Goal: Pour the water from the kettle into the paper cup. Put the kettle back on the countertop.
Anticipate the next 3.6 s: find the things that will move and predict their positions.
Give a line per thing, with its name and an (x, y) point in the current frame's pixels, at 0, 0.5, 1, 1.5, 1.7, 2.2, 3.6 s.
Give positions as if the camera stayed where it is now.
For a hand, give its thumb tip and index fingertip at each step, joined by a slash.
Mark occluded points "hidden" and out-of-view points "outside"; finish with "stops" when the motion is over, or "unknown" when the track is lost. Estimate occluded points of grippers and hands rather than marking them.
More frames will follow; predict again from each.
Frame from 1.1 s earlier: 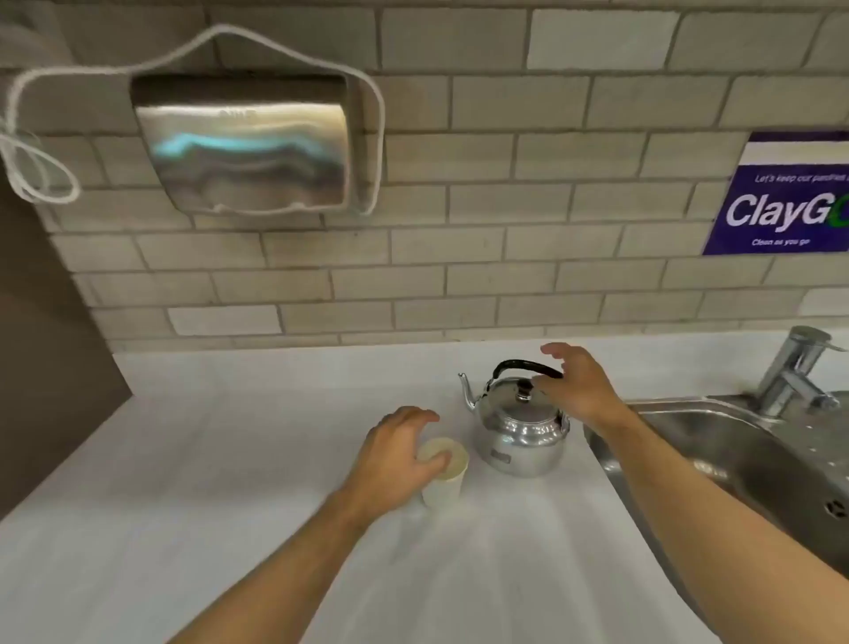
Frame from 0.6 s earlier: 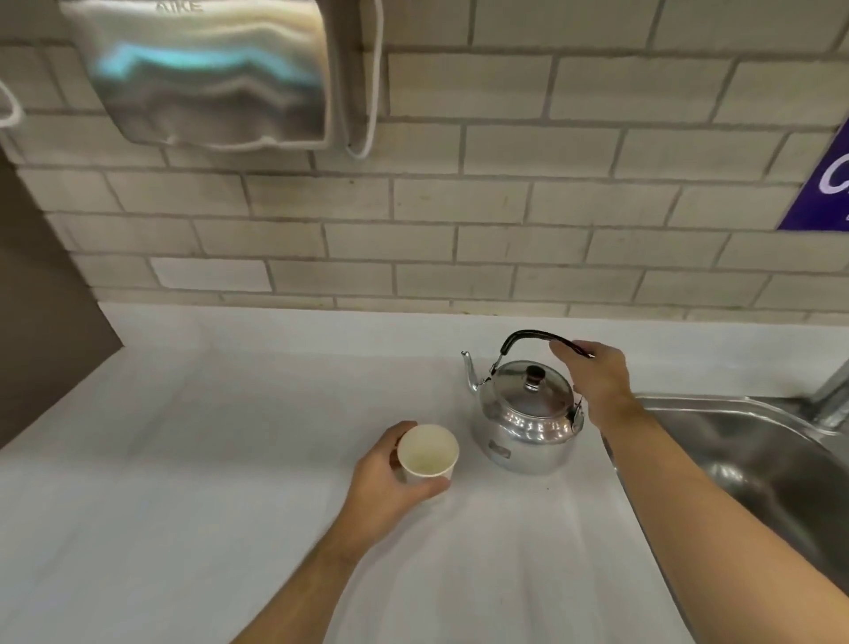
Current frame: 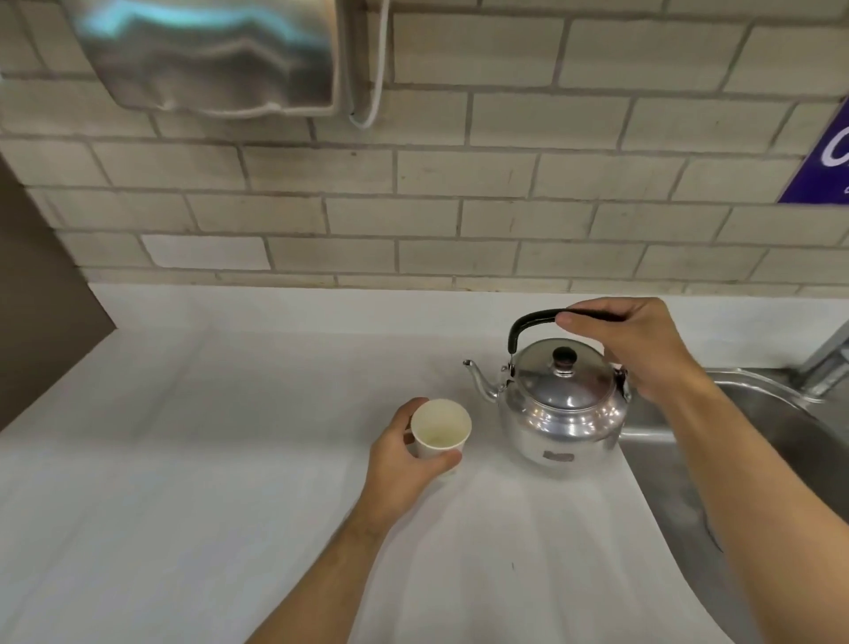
silver metal kettle with black handle: (562, 405) (583, 427) (586, 422) (594, 418) (595, 417) (595, 416) (533, 389)
right hand: (557, 319)/(564, 311) (540, 351)/(539, 329) (533, 349)/(531, 328) (536, 345)/(535, 324) (536, 344)/(534, 322) (535, 342)/(532, 321) (548, 320)/(556, 310)

